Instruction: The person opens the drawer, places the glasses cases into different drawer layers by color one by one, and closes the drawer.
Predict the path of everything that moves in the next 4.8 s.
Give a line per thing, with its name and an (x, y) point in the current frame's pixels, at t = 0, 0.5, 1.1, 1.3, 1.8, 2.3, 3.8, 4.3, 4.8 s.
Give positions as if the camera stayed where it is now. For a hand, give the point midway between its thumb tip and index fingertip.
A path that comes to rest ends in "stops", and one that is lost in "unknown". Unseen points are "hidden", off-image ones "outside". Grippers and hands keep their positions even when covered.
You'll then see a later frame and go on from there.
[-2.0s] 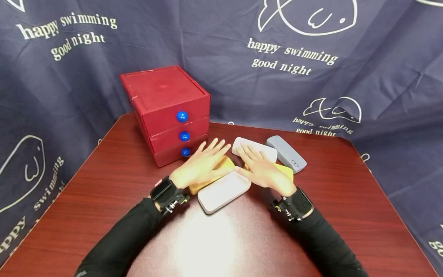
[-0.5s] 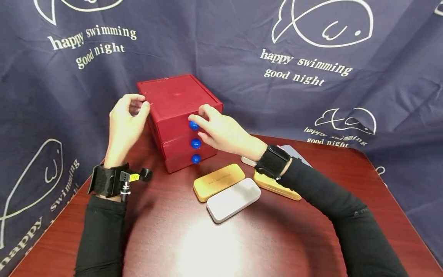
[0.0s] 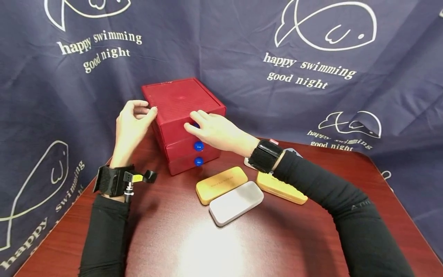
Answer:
red drawer with blue knob: (192, 126) (193, 127) (193, 127) (194, 128) (200, 135) (205, 144) (212, 155) stops
right hand: (188, 127) (189, 131) (187, 132) (187, 134) (193, 142) (202, 151) (218, 166) (218, 166) (219, 175)

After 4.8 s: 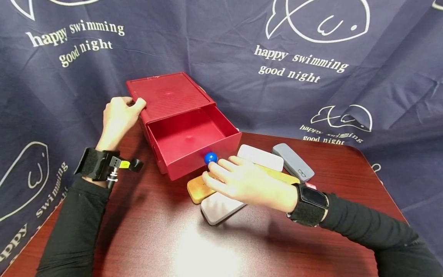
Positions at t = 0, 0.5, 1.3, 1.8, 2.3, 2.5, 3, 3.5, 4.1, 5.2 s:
yellow glasses case: (204, 187) (204, 187) (204, 187) (204, 187) (212, 182) (211, 183) (210, 183) (208, 182) (207, 180) (216, 184)
right hand: (209, 175) (211, 190) (215, 178) (215, 178) (214, 180) (212, 180) (212, 182) (208, 182) (210, 181) (211, 187)

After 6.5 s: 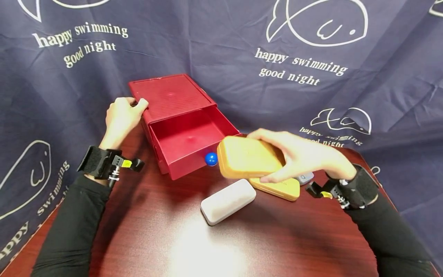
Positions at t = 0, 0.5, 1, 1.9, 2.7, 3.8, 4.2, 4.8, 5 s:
yellow glasses case: (258, 158) (242, 75) (203, 74) (206, 118) (206, 124) (196, 131) (195, 132) (192, 132) (191, 132)
right hand: (251, 161) (238, 86) (200, 83) (203, 123) (206, 128) (193, 134) (193, 136) (190, 137) (190, 137)

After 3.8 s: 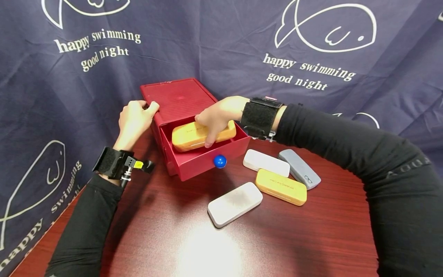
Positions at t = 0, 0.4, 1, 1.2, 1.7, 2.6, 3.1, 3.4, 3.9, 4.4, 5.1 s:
right hand: (201, 137) (202, 138) (198, 139) (198, 139) (197, 136) (205, 131) (213, 128) (227, 128) (259, 132) (275, 151) (283, 183)

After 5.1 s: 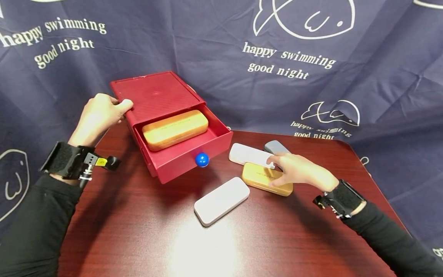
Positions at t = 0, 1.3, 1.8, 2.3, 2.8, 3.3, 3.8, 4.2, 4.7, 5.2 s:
yellow glasses case: (267, 178) (265, 181) (265, 182) (266, 181) (272, 181) (273, 159) (272, 118) (248, 101) (219, 108) (214, 114)
right hand: (269, 177) (264, 186) (263, 186) (268, 187) (276, 188) (271, 162) (271, 123) (247, 105) (220, 109) (213, 117)

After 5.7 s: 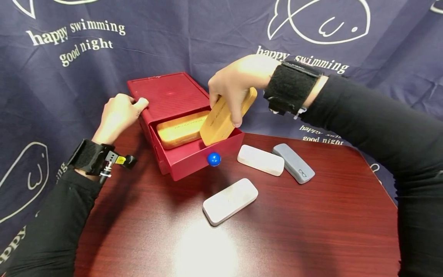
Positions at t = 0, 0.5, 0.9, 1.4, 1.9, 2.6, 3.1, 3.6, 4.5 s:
yellow glasses case: (227, 116) (221, 122) (215, 126) (207, 132) (200, 136) (197, 136) (196, 136) (197, 139) (198, 141)
right hand: (225, 119) (218, 122) (215, 128) (202, 130) (199, 135) (193, 134) (193, 135) (198, 141) (201, 140)

